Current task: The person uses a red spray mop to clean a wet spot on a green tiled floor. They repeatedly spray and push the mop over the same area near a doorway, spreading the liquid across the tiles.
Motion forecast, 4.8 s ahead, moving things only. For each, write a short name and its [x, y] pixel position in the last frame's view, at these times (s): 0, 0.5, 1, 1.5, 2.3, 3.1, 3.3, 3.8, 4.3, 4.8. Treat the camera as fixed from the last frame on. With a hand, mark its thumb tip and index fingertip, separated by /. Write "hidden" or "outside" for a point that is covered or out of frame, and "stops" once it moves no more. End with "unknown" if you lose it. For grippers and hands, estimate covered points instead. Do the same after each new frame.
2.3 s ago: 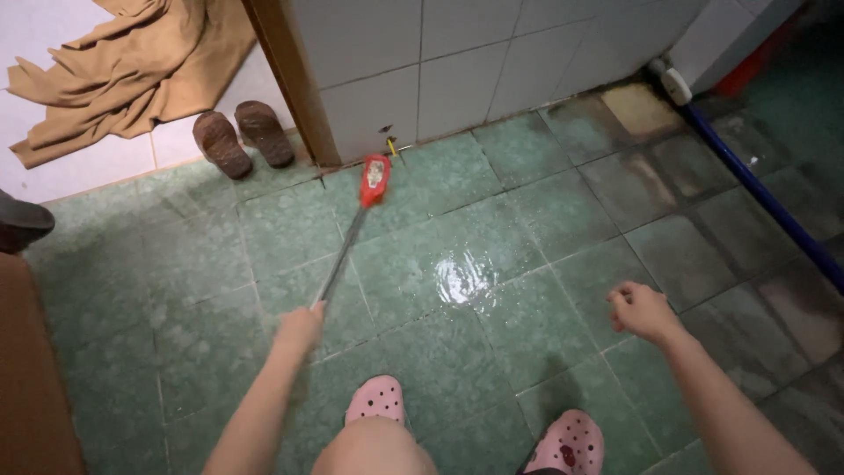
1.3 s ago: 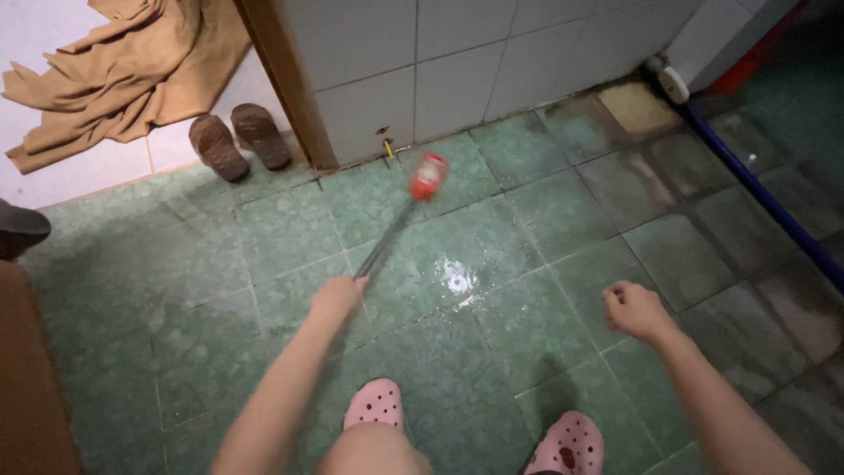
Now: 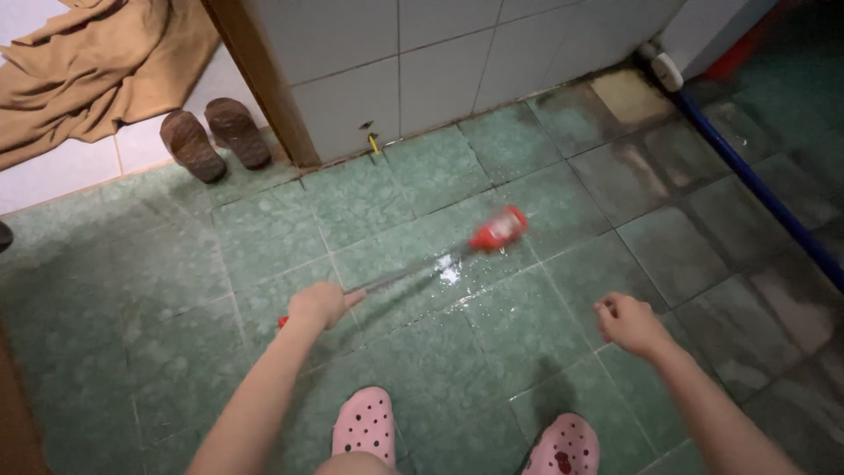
red long-handled scrub mop: [409, 269] [412, 269] [410, 258] [439, 301] [403, 224] [484, 238] [477, 242] [425, 252] [401, 262] [388, 269]
left hand: [363, 290]/[333, 312] [362, 294]/[336, 311] [362, 280]/[336, 298] [377, 316]/[351, 328] [375, 282]/[370, 299] [464, 250]/[470, 268] [415, 260]/[421, 261] [428, 279]/[430, 279] [431, 282]/[439, 281] [443, 293]/[449, 292]
right hand: [598, 307]/[600, 309] [597, 304]/[599, 309] [599, 303]/[599, 305] [594, 304]/[592, 304] [597, 301]/[596, 305] [513, 296]/[509, 311] [510, 310]/[514, 335] [473, 328]/[474, 352] [468, 335]/[475, 357] [473, 329]/[488, 339]

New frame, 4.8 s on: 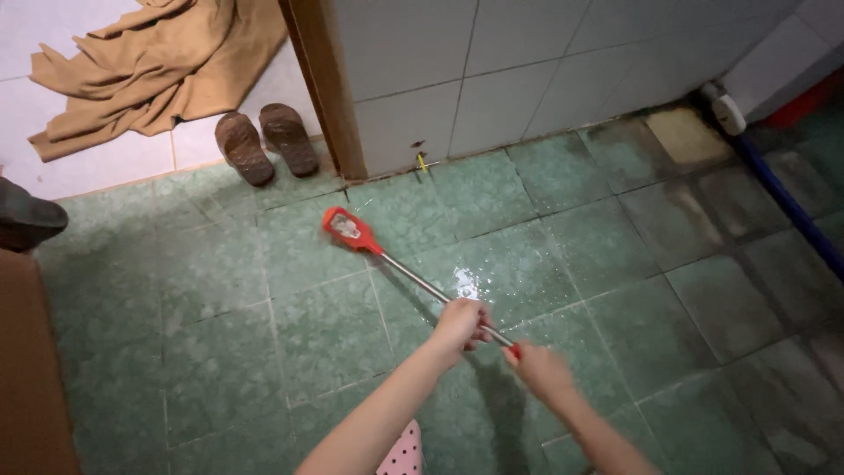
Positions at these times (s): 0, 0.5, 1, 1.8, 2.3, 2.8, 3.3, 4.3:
red long-handled scrub mop: [423, 284] [450, 267] [465, 260] [454, 270] [455, 261] [407, 282] [423, 296] [433, 283]
left hand: [480, 313]/[486, 314] [460, 296]/[463, 315] [471, 319]/[476, 329] [460, 301]/[463, 304] [467, 301]/[468, 308] [469, 302]/[469, 310] [465, 293]/[466, 307] [482, 292]/[479, 314]
right hand: [504, 352]/[519, 363] [515, 335]/[530, 356] [510, 341]/[518, 363] [519, 344]/[524, 364] [500, 343]/[508, 360] [469, 348]/[489, 364] [498, 359]/[515, 375] [477, 363]/[480, 389]

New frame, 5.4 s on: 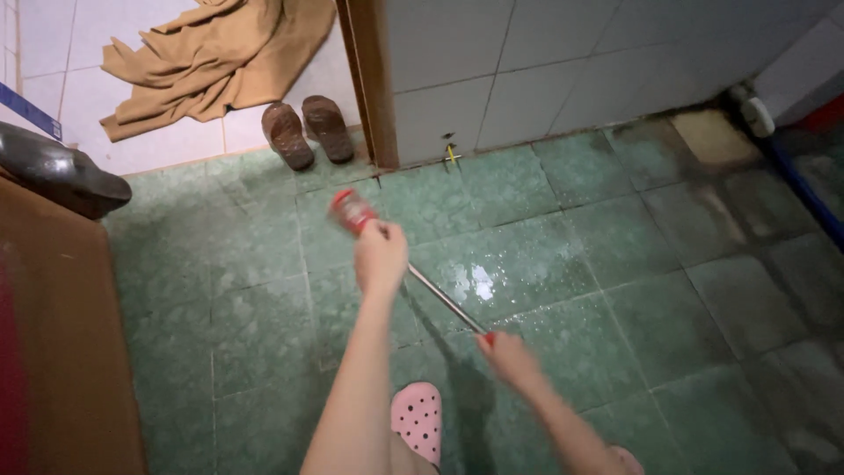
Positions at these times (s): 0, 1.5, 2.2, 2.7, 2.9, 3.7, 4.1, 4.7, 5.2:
red long-handled scrub mop: [419, 276] [470, 254] [429, 285] [464, 265] [432, 280] [450, 261] [462, 261] [439, 265] [437, 260]
left hand: [387, 228]/[390, 235] [404, 252]/[407, 262] [411, 253]/[414, 260] [418, 258]/[421, 270] [418, 257]/[421, 272] [414, 263]/[416, 279] [415, 262]/[413, 274] [402, 255]/[400, 268] [406, 255]/[406, 266]
right hand: [472, 342]/[487, 361] [489, 332]/[489, 356] [495, 345]/[507, 359] [498, 347]/[498, 369] [477, 352]/[482, 370] [489, 337]/[494, 356] [483, 338]/[490, 361] [496, 334]/[507, 355] [476, 337]/[484, 358]

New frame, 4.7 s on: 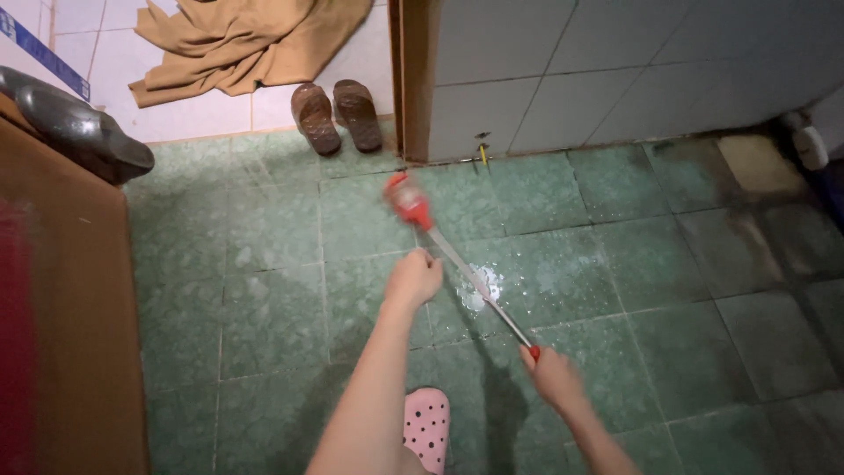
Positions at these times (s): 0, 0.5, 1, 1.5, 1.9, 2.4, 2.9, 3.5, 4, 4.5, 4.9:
red long-handled scrub mop: [468, 273] [466, 267] [474, 264] [423, 287] [423, 276] [401, 286] [429, 274] [423, 270] [410, 279] [406, 285] [402, 282]
left hand: [436, 262]/[432, 274] [440, 262]/[438, 273] [449, 261]/[446, 277] [423, 230]/[428, 243] [375, 249]/[379, 268] [391, 245]/[392, 260] [390, 246]/[396, 269] [406, 247]/[407, 263] [426, 250]/[426, 267] [436, 255]/[440, 264] [442, 259]/[445, 271]
right hand: [521, 349]/[531, 372] [500, 349]/[505, 371] [500, 347]/[498, 368] [472, 359]/[481, 378] [466, 354]/[476, 370] [464, 350]/[474, 367] [495, 344]/[506, 361] [463, 342]/[475, 366] [468, 348]/[478, 368] [475, 350]/[485, 369] [468, 342]/[479, 361]

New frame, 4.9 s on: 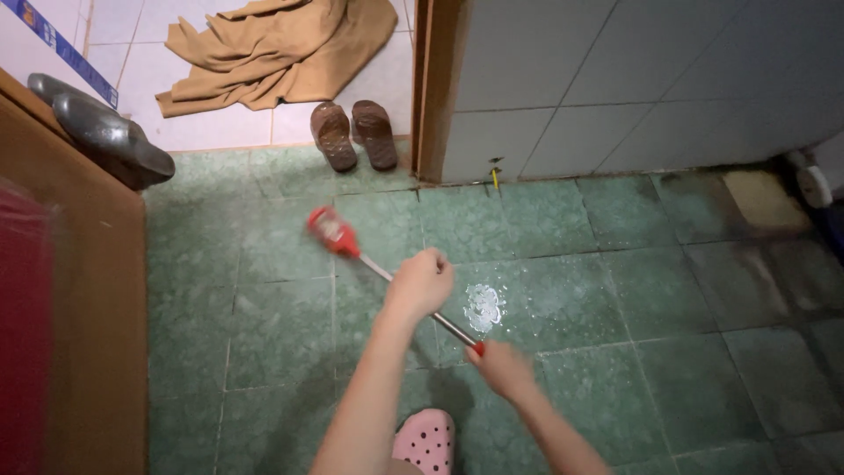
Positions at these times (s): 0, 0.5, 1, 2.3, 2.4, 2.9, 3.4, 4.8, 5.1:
red long-handled scrub mop: [402, 288] [405, 293] [437, 268] [438, 274] [453, 256] [426, 271] [406, 301] [438, 291] [508, 305]
left hand: [445, 267]/[447, 279] [448, 279]/[449, 280] [450, 275]/[443, 283] [459, 267]/[450, 283] [458, 266]/[452, 284] [453, 267]/[448, 284] [453, 265]/[451, 281] [460, 260]/[451, 277] [471, 278]/[464, 290]
right hand: [466, 350]/[476, 369] [477, 356]/[488, 369] [489, 336]/[503, 355] [498, 338]/[509, 360] [492, 331]/[498, 356] [480, 343]/[490, 367] [484, 351]/[504, 365] [510, 356]/[516, 374] [591, 370]/[598, 389]

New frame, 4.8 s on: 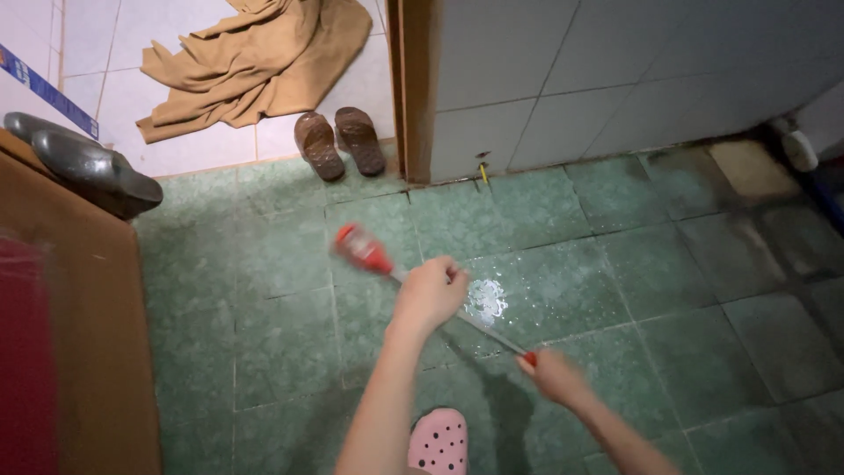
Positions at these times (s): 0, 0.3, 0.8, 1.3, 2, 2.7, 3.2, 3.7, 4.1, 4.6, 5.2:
red long-handled scrub mop: [442, 303] [513, 313] [570, 319] [594, 289] [603, 280] [616, 281] [593, 303] [541, 306] [662, 292] [639, 287] [627, 289]
left hand: [463, 273]/[456, 290] [475, 290]/[469, 302] [528, 335]/[523, 345] [544, 315]/[537, 318] [560, 315]/[553, 317] [554, 314]/[548, 317] [550, 312]/[543, 318] [555, 313]/[549, 315] [542, 310]/[535, 312] [541, 308]/[533, 312] [536, 312]/[530, 316]
right hand: [519, 364]/[527, 382] [602, 372]/[611, 390] [661, 400]/[676, 419] [659, 378]/[674, 401] [646, 376]/[653, 399] [663, 370]/[676, 397] [661, 393]/[675, 417] [618, 392]/[635, 415] [678, 379]/[681, 401] [677, 382]/[684, 404] [666, 382]/[673, 407]

